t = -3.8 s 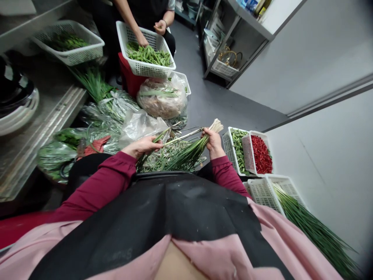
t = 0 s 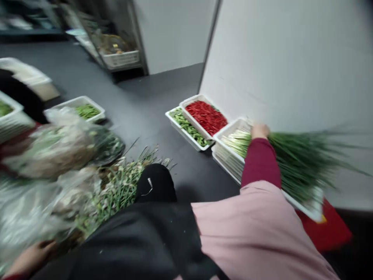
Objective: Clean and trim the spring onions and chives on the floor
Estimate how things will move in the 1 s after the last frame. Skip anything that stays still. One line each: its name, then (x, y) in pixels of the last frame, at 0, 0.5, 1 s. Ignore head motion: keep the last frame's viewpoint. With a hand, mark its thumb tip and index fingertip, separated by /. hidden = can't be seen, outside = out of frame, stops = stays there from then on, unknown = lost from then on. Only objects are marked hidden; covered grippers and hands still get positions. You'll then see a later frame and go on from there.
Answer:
bunch of spring onions: (280, 152) (241, 153) (202, 155)

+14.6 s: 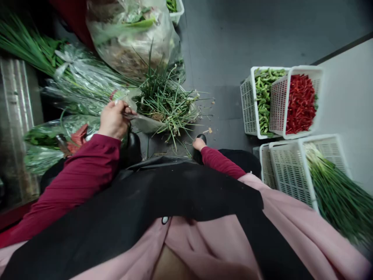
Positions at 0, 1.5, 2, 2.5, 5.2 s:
clear plastic bag: (149, 115) hidden hidden (134, 107) (158, 121)
pile of green onion trimmings: (166, 103) hidden hidden (157, 111) (158, 107)
right hand: (192, 144)/(192, 141) (183, 123)/(183, 114) unknown

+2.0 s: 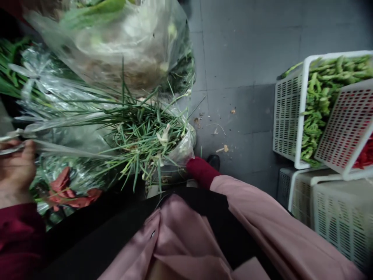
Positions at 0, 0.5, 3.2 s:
clear plastic bag: hidden (122, 142) (154, 160)

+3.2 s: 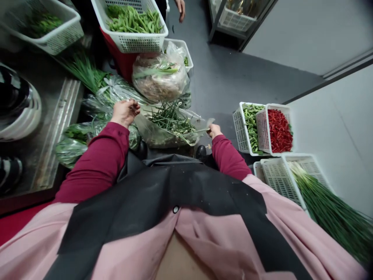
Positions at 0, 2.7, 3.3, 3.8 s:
clear plastic bag: (169, 131) (176, 127) stops
pile of green onion trimmings: (170, 121) (179, 128) stops
large plastic bag of vegetable peelings: (160, 75) (168, 78) (168, 81) (169, 84)
left hand: (137, 103)/(134, 102) (180, 94)/(182, 92) (166, 95)/(162, 99) (165, 72)/(165, 74)
right hand: (211, 122)/(210, 123) (189, 80)/(190, 83) (195, 89)/(197, 88) unknown

